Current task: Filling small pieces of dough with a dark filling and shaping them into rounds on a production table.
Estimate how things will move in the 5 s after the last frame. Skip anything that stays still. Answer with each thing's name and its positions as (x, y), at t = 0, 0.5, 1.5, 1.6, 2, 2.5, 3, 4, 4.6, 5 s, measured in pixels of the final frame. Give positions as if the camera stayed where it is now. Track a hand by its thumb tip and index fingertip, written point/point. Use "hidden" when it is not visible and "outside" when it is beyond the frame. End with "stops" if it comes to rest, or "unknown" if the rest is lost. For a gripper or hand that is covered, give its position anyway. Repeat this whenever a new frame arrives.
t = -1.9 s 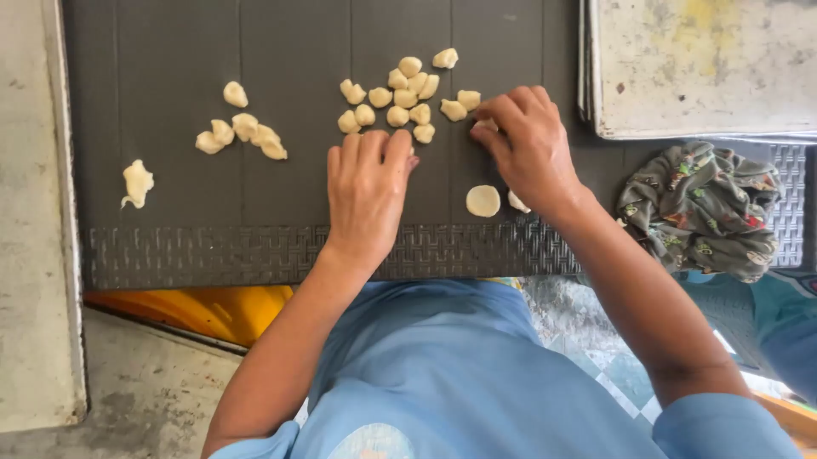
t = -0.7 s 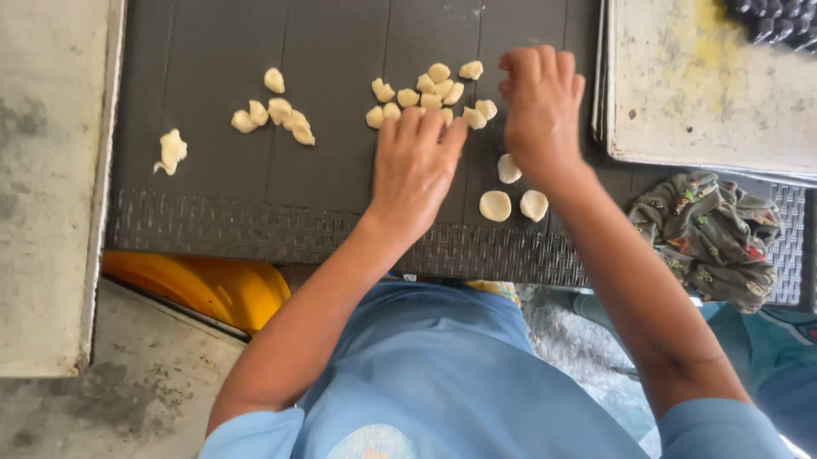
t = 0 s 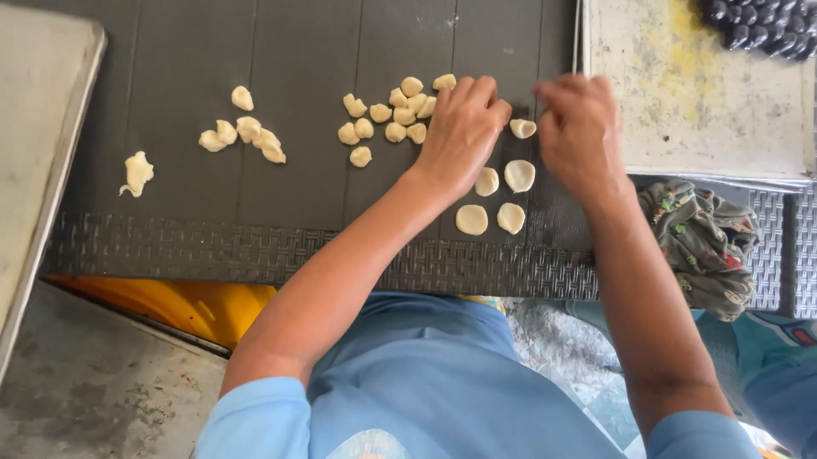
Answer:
empty metal baking tray: (108, 382) (108, 382) (108, 382) (108, 382) (108, 382) (108, 382) outside outside outside outside
left hand: (487, 117)/(492, 126) (415, 89)/(436, 72) (256, 321)/(258, 305) (203, 358)/(187, 342) outside outside outside outside outside outside
right hand: (558, 110)/(537, 85) (493, 89)/(491, 52) unknown

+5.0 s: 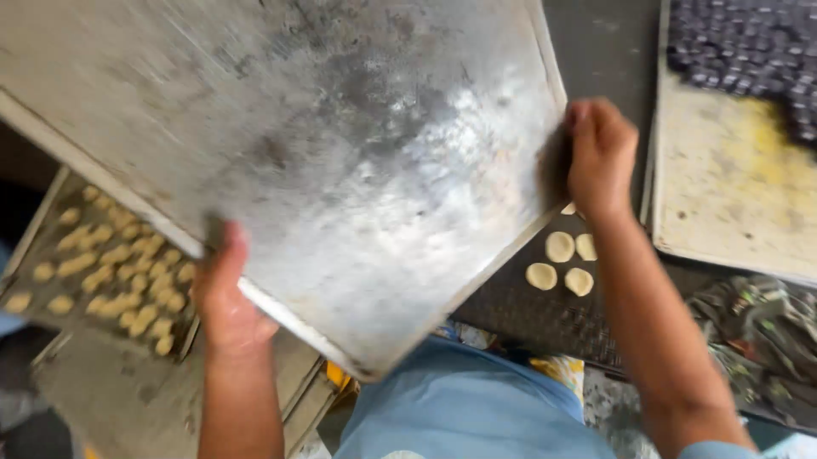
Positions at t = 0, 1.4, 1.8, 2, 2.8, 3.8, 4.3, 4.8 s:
empty metal baking tray: (313, 121) hidden hidden hidden hidden (487, 103) stops
small dough piece: hidden (536, 169) (522, 235) stops
left hand: (246, 240)/(238, 228) (494, 157)/(499, 162) (485, 167)/(497, 166) (491, 242)/(489, 242) (436, 210)/(437, 209) (393, 193)/(399, 185) (389, 203)/(394, 207) (352, 222)/(359, 200)
right hand: (585, 113)/(571, 127) (532, 166)/(538, 164) (531, 195)/(524, 187) (523, 172)/(516, 159) (469, 189)/(477, 192) (426, 194)/(422, 177) (446, 187)/(448, 182) (408, 153)/(399, 137)

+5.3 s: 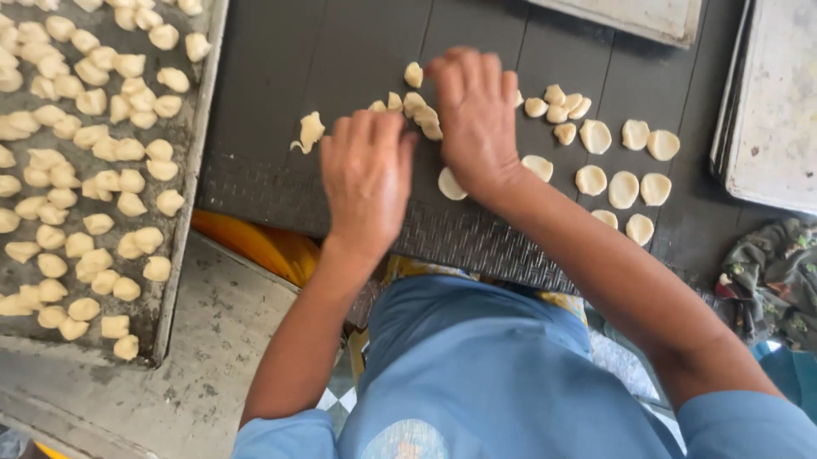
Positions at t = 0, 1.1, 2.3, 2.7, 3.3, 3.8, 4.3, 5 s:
ragged dough piece: (310, 131) (310, 131) (310, 131) (307, 128) (302, 123) (298, 119) (329, 101) (360, 76)
small dough piece: (414, 74) hidden (453, 86) stops
left hand: (414, 139)/(402, 129) (317, 170)/(312, 130) (437, 66)/(439, 69) (368, 72)/(400, 41) (362, 125)/(365, 114) (281, 136)/(292, 105) (319, 99)/(323, 95) (340, 55)/(337, 51)
right hand: (447, 91)/(432, 70) (361, 93)/(340, 63) (475, 108)/(478, 111) outside (406, 40)/outside (322, 44)/(300, 6) (439, 13)/outside outside

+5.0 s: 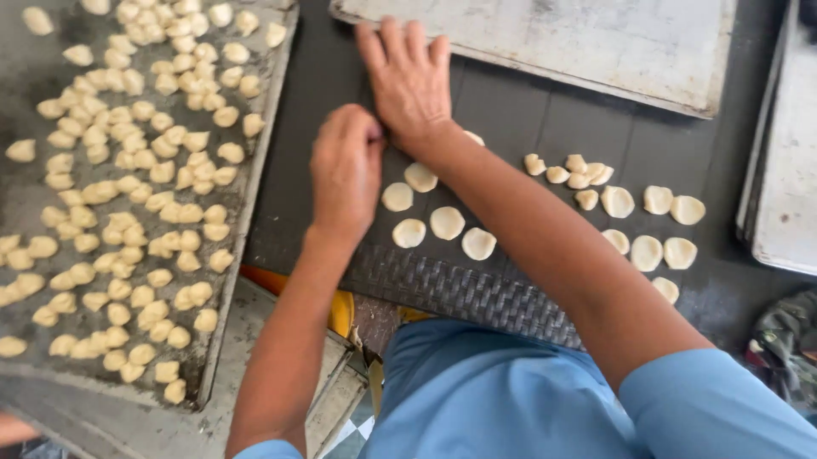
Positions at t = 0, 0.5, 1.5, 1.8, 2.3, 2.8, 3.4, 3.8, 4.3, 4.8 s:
ragged dough piece: (392, 147) (411, 131) stops
left hand: (376, 138)/(374, 138) (528, 166)/(539, 152) (471, 152)/(484, 132) (533, 155)/(550, 143) (581, 152)/(581, 146) (640, 160)/(648, 147) (646, 160)/(669, 142) (577, 134)/(610, 124) (573, 170)/(582, 163) (543, 171)/(547, 170)
right hand: (374, 62)/(359, 23) (555, 177)/(567, 162) (510, 78)/(495, 38) (598, 99)/(584, 102) (658, 155)/(672, 148) (694, 138)/(701, 122) (740, 98)/(737, 66) (692, 104)/(690, 60) (615, 74)/(609, 44) (576, 173)/(590, 166)

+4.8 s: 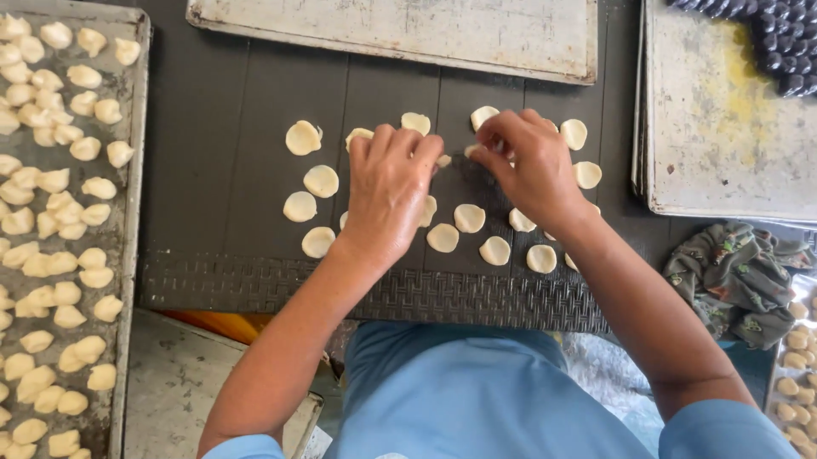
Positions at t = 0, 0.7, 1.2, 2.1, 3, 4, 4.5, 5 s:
bunch of dark filling balls: (788, 59) (788, 59) (788, 59) (788, 59) (813, 70) (771, 74) (548, 119) (446, 188)
left hand: (433, 161)/(434, 160) (478, 184)/(486, 189) (403, 239)/(412, 219) (635, 149)/(684, 116) (774, 74)/(760, 26) (795, 93)/(791, 50) (561, 145)/(537, 85) (380, 173)/(384, 150)
right hand: (471, 158)/(481, 149) (511, 69)/(488, 44) (481, 128)/(482, 106) outside outside (814, 22)/outside (579, 107)/(594, 104) (473, 201)/(452, 160)

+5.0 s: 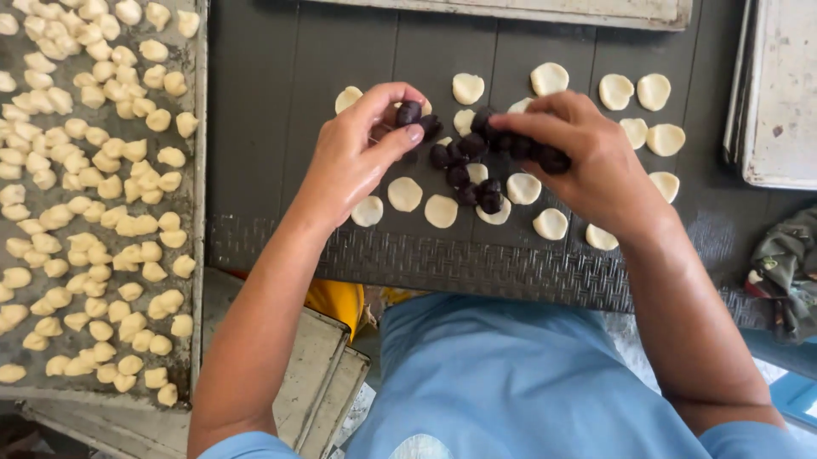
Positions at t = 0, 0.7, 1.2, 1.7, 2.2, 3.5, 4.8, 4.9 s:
bunch of dark filling balls: (492, 150) (464, 134) (464, 166) (485, 156) stops
left hand: (419, 132)/(424, 108) (314, 103)/(334, 72) (331, 140)/(315, 117) (329, 172)/(331, 141) (361, 126)/(355, 106) (441, 131)/(451, 112) (486, 109)/(491, 113) (480, 102)/(487, 106)
right hand: (519, 163)/(497, 118) (413, 102)/(401, 85) (378, 135)/(367, 98) (374, 118)/(371, 94) (460, 82)/(478, 58) (560, 121)/(561, 95) (537, 136)/(529, 115) (527, 136)/(517, 114)

